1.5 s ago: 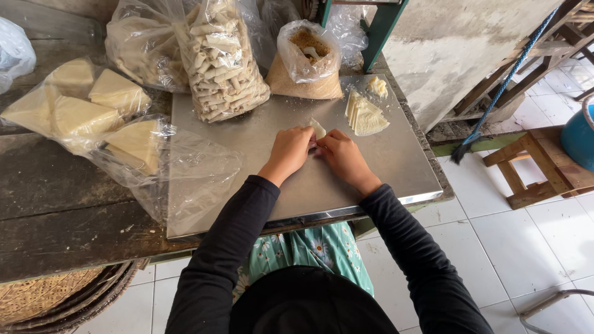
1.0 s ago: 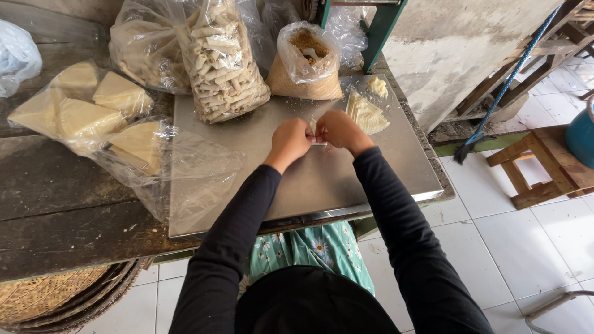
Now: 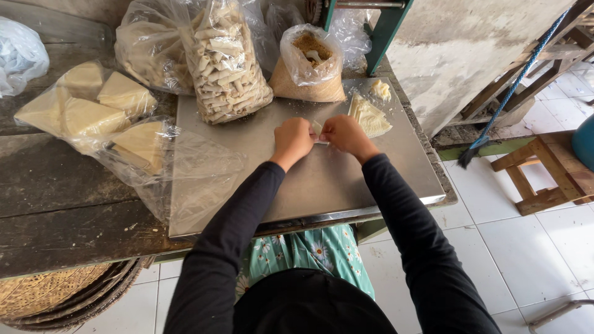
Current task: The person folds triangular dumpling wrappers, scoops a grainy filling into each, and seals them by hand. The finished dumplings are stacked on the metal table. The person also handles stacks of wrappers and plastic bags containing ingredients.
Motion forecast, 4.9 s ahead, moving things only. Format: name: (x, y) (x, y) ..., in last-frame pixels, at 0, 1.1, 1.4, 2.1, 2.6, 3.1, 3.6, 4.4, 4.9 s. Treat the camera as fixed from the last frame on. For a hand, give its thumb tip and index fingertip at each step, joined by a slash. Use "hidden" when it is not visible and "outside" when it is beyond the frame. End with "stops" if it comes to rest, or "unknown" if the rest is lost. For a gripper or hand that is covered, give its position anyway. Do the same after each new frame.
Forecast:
triangular dumpling wrapper: hidden hidden hidden hidden hidden hidden hidden (374, 113) (334, 128)
left hand: (316, 136)/(311, 134) (313, 131)/(311, 132) (316, 136)/(313, 135) (307, 125)/(303, 115) (320, 124)/(312, 128) (244, 3)/(234, 8) (264, 1)/outside (364, 114)/(365, 112) (323, 116)/(323, 131)
right hand: (321, 137)/(325, 135) (323, 131)/(327, 129) (325, 136)/(326, 133) (321, 126)/(329, 117) (337, 100)/(342, 106) (389, 108)/(386, 115) (379, 131)/(380, 126) (380, 107)/(381, 106) (336, 113)/(335, 110)

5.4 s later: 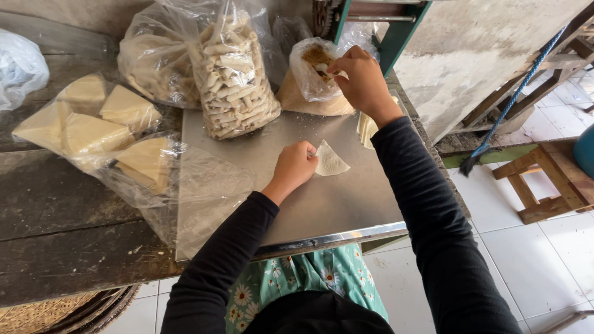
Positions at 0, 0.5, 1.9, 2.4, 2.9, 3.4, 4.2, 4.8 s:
small plastic spoon: (324, 71) hidden (349, 142) (341, 162) (348, 165) (346, 167) hidden hidden
left hand: (315, 158)/(312, 152) (312, 163)/(311, 153) (311, 167)/(311, 152) (313, 166)/(312, 151) (313, 166)/(312, 152) (314, 166)/(312, 150) (321, 163)/(318, 152) (327, 163)/(323, 156)
right hand: (336, 78)/(331, 69) (311, 59)/(312, 57) (380, 132)/(370, 134) (360, 163)/(354, 161) (370, 180)/(365, 173) (368, 180)/(361, 174) (341, 161)/(349, 153) (344, 163)/(347, 159)

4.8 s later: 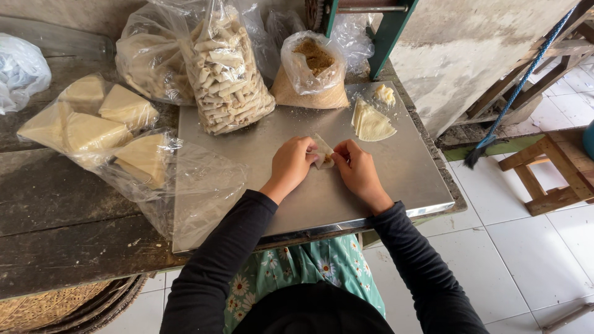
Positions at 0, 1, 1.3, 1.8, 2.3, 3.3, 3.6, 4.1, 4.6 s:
left hand: (318, 156)/(313, 149) (318, 157)/(313, 154) (316, 156)/(312, 151) (315, 152)/(311, 152) (320, 156)/(314, 154) (312, 156)/(308, 147) (313, 131)/(309, 124) (299, 77)/(297, 76) outside
right hand: (334, 155)/(337, 151) (324, 154)/(323, 152) (323, 156)/(324, 150) (325, 150)/(326, 148) (324, 155)/(328, 152) (325, 153)/(331, 146) (322, 133)/(329, 127) (350, 104)/(352, 107) (372, 101)/(371, 105)

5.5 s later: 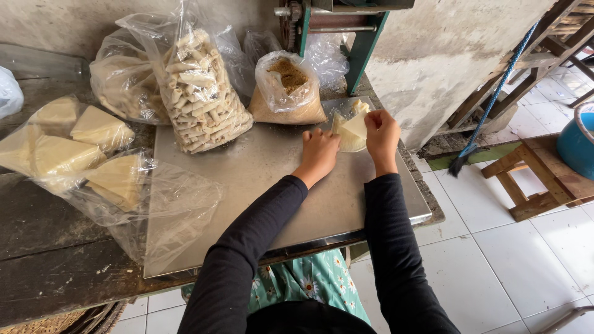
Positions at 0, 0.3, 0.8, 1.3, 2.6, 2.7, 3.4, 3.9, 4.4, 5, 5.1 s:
small plastic spoon: hidden hidden hidden (288, 80) (288, 61) (291, 62) (319, 82) (320, 162) (309, 173) (328, 166) (328, 142)
triangular dumpling wrapper: (355, 125) (347, 122) (295, 167) (305, 162) (304, 163) stops
left hand: (334, 147)/(336, 145) (318, 154)/(323, 148) (283, 153)/(278, 153) (294, 169)/(284, 166) (291, 169)/(284, 165) (290, 169)/(284, 164) (287, 169)/(285, 160) (286, 173)/(284, 159) (288, 172)/(285, 159) (288, 168)/(285, 159) (287, 164)/(286, 160)
right hand: (366, 118)/(368, 116) (354, 111)/(355, 109) (293, 160)/(289, 156) (288, 97)/(291, 79) (302, 46)/(299, 49) (308, 46)/(305, 49) (347, 77)/(339, 80) (345, 156)/(337, 156) (329, 190)/(321, 180) (346, 178)/(342, 170) (348, 156)/(345, 149)

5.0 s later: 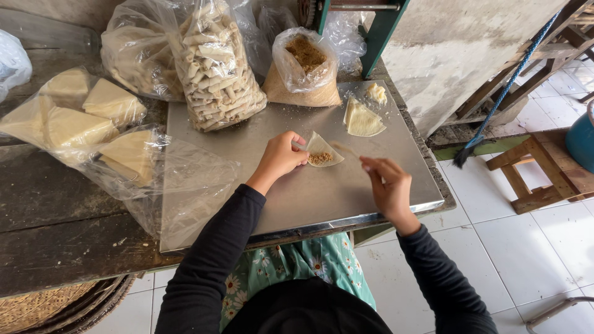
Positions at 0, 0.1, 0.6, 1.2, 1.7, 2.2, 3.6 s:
small plastic spoon: (347, 151) (349, 127) (305, 57) stops
triangular dumpling wrapper: (322, 152) (321, 152) (322, 151) (321, 149) (317, 145) (316, 141) (314, 148)
left hand: (306, 152)/(302, 144) (305, 148)/(303, 145) (309, 157)/(308, 145) (318, 155)/(312, 151) (318, 165)/(314, 157) (318, 157)/(311, 154) (315, 153)/(311, 152)
right hand: (366, 164)/(363, 156) (370, 142)/(367, 135) (323, 86)/(325, 79) (333, 154)/(338, 152) (323, 160)/(320, 152) (322, 154)/(320, 152) (320, 154)/(325, 149)

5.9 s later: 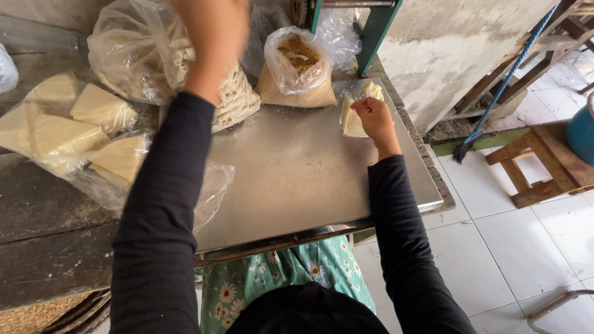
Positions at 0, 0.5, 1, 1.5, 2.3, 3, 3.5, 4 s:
small plastic spoon: (300, 58) (300, 58) (300, 58) (300, 58) (302, 52) (304, 48) (331, 79) (320, 145)
triangular dumpling wrapper: hidden (351, 114) (361, 107) (314, 143) (313, 148) stops
left hand: (244, 21)/(244, 30) (338, 132)/(341, 132) (337, 139)/(342, 137) (303, 140)/(299, 139) (300, 154)/(288, 148) (298, 149)/(295, 146) (294, 153)/(294, 145) (294, 154)/(293, 144)
right hand: (354, 102)/(355, 106) (347, 143)/(350, 130) (377, 98)/(379, 98) (311, 119)/(313, 115) (301, 37)/(304, 37) (327, 32)/(322, 35) (364, 64)/(356, 68) (346, 141)/(341, 140)

